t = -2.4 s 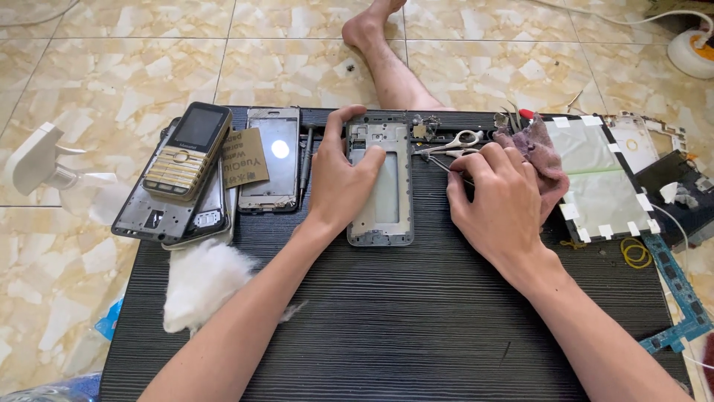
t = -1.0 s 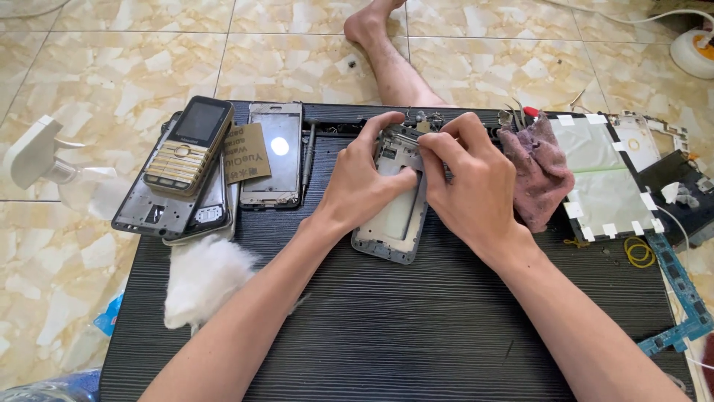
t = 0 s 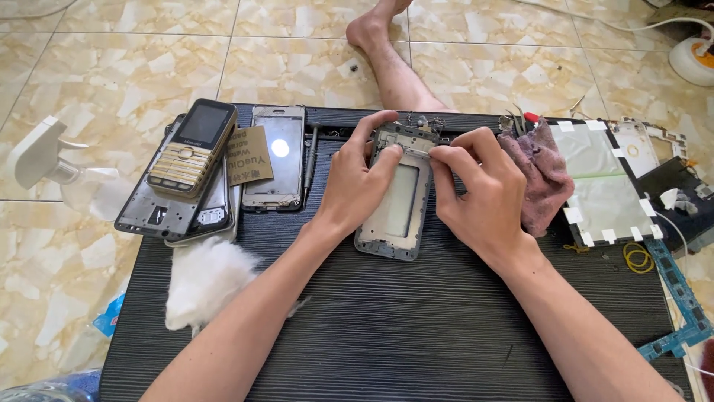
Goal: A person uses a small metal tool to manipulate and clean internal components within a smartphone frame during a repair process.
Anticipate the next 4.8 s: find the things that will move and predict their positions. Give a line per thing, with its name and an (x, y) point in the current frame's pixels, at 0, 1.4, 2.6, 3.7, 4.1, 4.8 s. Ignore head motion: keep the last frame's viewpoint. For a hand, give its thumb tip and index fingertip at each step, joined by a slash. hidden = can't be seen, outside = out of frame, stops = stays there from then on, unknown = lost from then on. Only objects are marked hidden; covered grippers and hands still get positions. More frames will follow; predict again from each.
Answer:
metal tweezers: (435, 155) (429, 143) (446, 141) (428, 151) stops
left hand: (392, 150)/(397, 112) (399, 167)/(391, 112) (400, 164)/(381, 112) (406, 168)/(388, 116) (405, 166)/(386, 114) (402, 162)/(379, 113)
right hand: (440, 151)/(433, 151) (440, 142)/(432, 142) (455, 138)/(447, 140) (436, 150)/(428, 151) (437, 149)/(427, 151) (442, 148)/(432, 150)

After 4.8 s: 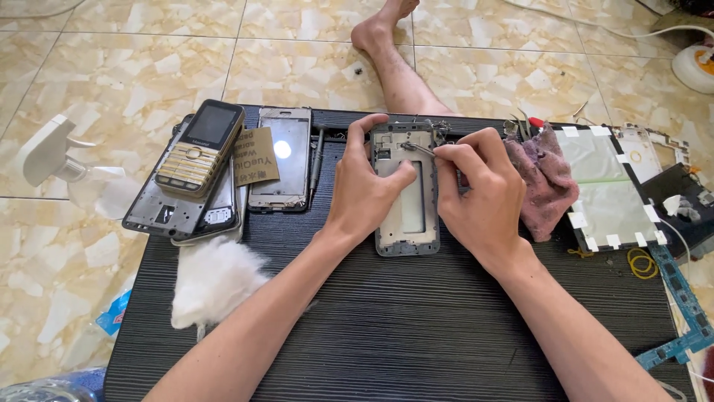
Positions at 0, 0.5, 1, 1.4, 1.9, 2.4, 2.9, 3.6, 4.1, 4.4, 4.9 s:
gray smartphone frame: (405, 190) (401, 190) (396, 185) (391, 178) (392, 175) (394, 180) (388, 174) (392, 173) (393, 181) stops
metal tweezers: (432, 153) (449, 146) (440, 156) (438, 163) (438, 159) (437, 151) (432, 167) (438, 152) (411, 158) stops
left hand: (406, 165)/(383, 116) (402, 165)/(380, 116) (396, 160)/(374, 113) (391, 153)/(364, 106) (390, 149)/(363, 102) (394, 155)/(371, 107) (386, 150)/(358, 104) (396, 143)/(388, 127) (352, 119)/(398, 123) (351, 121)/(404, 126) (350, 119)/(398, 131)
right hand: (446, 151)/(436, 153) (456, 143)/(449, 145) (450, 152)/(441, 156) (444, 158)/(439, 161) (449, 154)/(442, 159) (445, 147)/(439, 151) (442, 161)/(434, 167) (445, 151)/(440, 153) (417, 156)/(412, 161) (411, 158)/(406, 164) (414, 156)/(410, 157)

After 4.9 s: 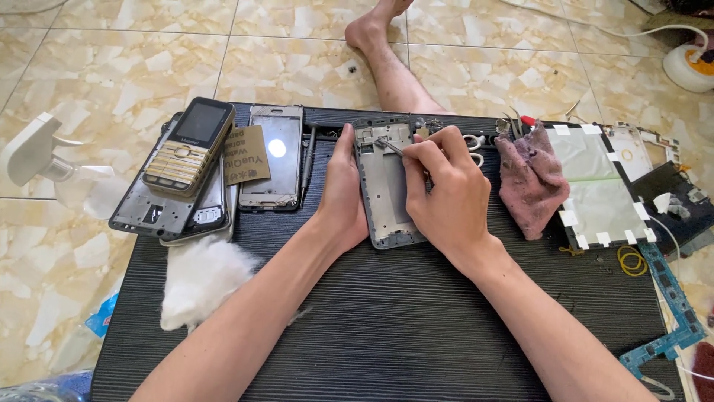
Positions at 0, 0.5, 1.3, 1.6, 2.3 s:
metal tweezers: (402, 153) (395, 162) (393, 166) (395, 169) (395, 172)
left hand: (345, 117)/(393, 129) (346, 121)/(405, 127) (352, 120)/(398, 135) (366, 122)/(401, 143) (368, 128)/(398, 138)
right hand: (409, 154)/(405, 155) (404, 164)/(396, 166) (404, 161)/(396, 167) (406, 168)/(395, 171) (405, 170)/(396, 172)

